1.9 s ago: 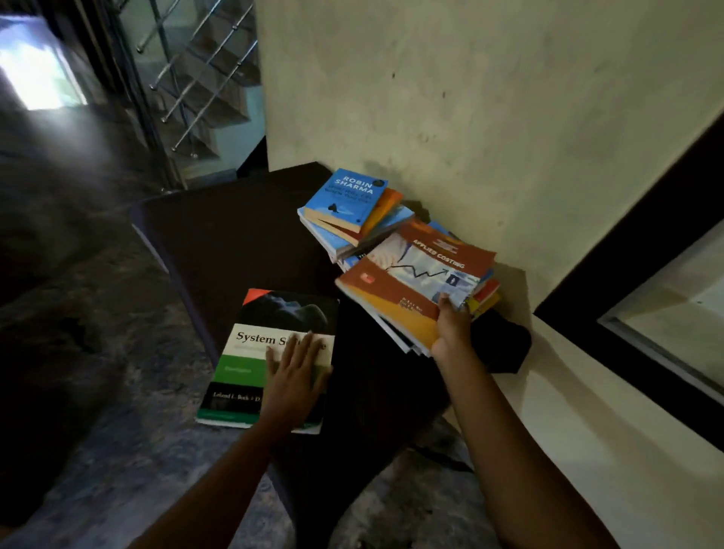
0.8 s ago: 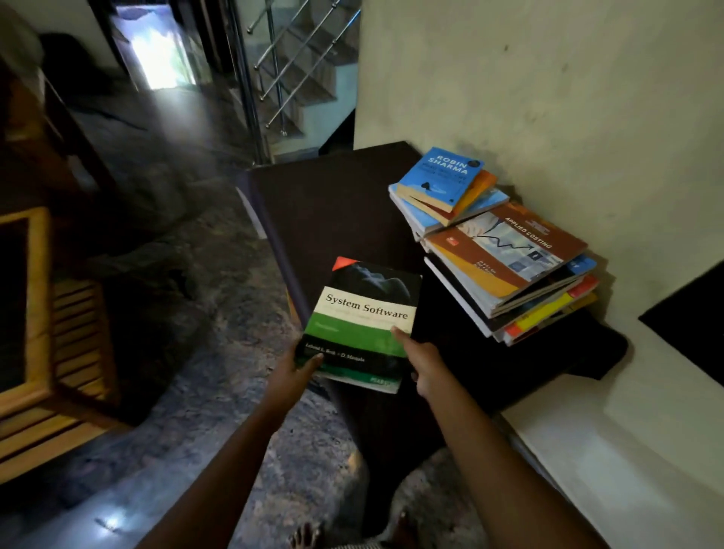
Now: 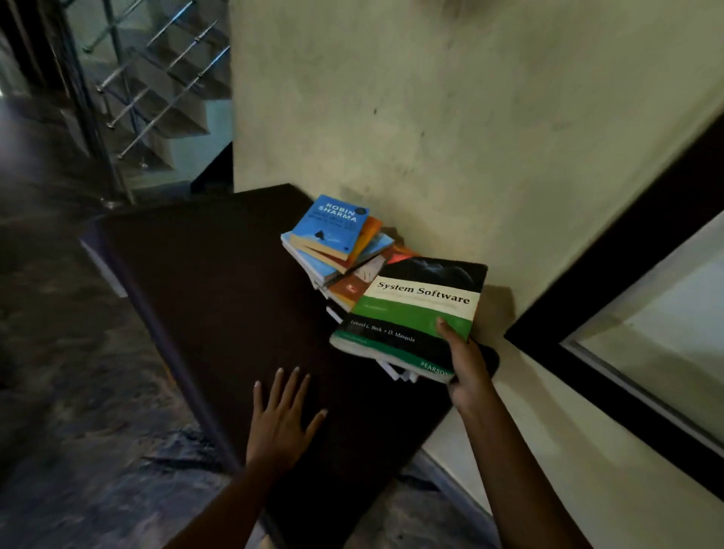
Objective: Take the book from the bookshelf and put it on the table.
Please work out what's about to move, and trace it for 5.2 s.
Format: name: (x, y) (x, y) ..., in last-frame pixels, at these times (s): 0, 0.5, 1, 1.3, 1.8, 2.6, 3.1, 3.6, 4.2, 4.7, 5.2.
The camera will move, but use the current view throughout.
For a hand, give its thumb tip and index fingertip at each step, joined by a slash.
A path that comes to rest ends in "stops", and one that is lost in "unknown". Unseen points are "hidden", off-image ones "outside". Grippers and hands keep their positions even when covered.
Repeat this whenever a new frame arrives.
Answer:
green System Software book: (414, 314) (404, 285) (395, 286) stops
left hand: (321, 402)/(307, 392) (318, 404)/(303, 393) (397, 383)/(398, 353) (605, 279)/(590, 238) outside outside unknown
right hand: (432, 322)/(433, 318) (413, 306)/(411, 330) (497, 362)/(489, 348) outside outside outside outside outside outside unknown

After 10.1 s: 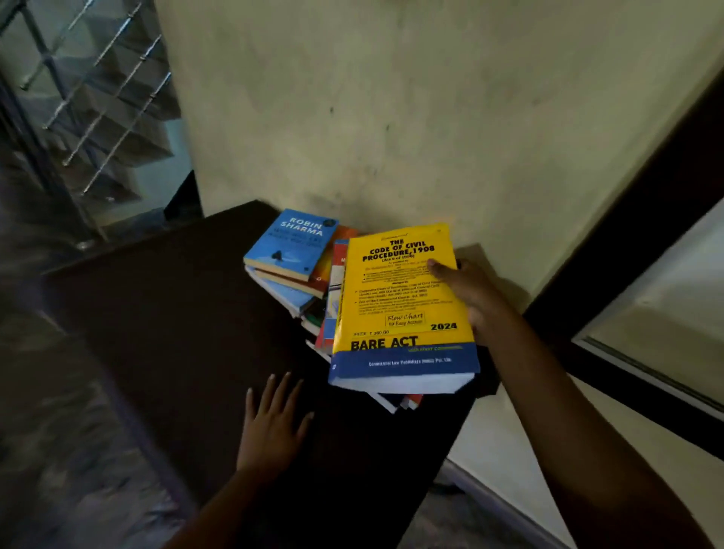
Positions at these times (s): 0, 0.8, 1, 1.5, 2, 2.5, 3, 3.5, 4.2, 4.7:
yellow Code of Civil Procedure book: (404, 308) (394, 307) (389, 297) (399, 291) (398, 288) (393, 280) (391, 279) (396, 270) (407, 267) (407, 267)
left hand: (312, 410)/(299, 405) (313, 321)/(309, 310) (324, 298)/(335, 294) (353, 279)/(353, 270) (362, 245)/(375, 259) (367, 253)/(366, 244) (279, 367)/(276, 340) (268, 391)/(268, 371) (629, 166)/(662, 108) unknown
right hand: (426, 269)/(422, 270) (355, 360)/(346, 340) (366, 326)/(374, 304) (411, 321)/(426, 308) (416, 287)/(432, 272) (411, 284)/(433, 272) (329, 347)/(320, 306) (328, 330)/(324, 293) outside unknown

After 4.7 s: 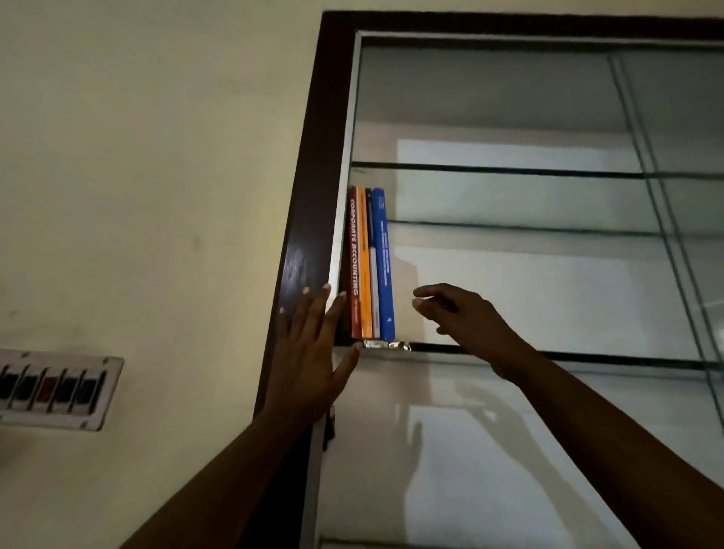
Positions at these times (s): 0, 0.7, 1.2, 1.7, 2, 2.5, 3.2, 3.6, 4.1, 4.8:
blue and yellow mathematics book: (384, 265) (403, 270) (414, 270) (419, 271) (432, 266) (447, 214) hidden hidden hidden hidden
navy and white Discrete Mathematical Structure book: (373, 265) (373, 265) (393, 263) (405, 254) (420, 235) (371, 198) hidden hidden hidden hidden
left hand: (362, 342)/(338, 291) (363, 324)/(338, 288) (412, 303)/(391, 264) (401, 278)/(396, 236) (407, 269)/(405, 209) (344, 175)/(331, 124) unknown
right hand: (413, 301)/(409, 293) (402, 288)/(405, 289) (410, 284)/(414, 286) (428, 279)/(429, 278) (420, 283)/(435, 279) (437, 234)/(455, 225) unknown

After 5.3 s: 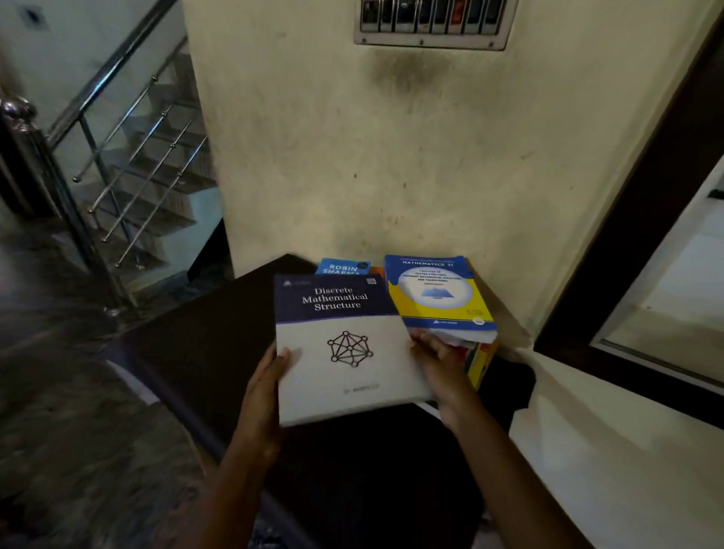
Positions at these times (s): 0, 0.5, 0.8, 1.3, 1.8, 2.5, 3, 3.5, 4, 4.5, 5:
navy and white Discrete Mathematical Structure book: (345, 345) (427, 286) (425, 288) (421, 291) (435, 289) (497, 260) hidden hidden hidden hidden hidden
left hand: (295, 354)/(303, 334) (339, 357)/(338, 349) (352, 413)/(337, 385) (355, 413)/(340, 390) (353, 415)/(341, 397) (709, 146)/(713, 103) outside outside outside outside outside
right hand: (407, 340)/(402, 334) (475, 290)/(469, 285) (462, 296)/(460, 301) (381, 319)/(381, 295) (414, 325)/(410, 304) outside outside outside outside outside outside

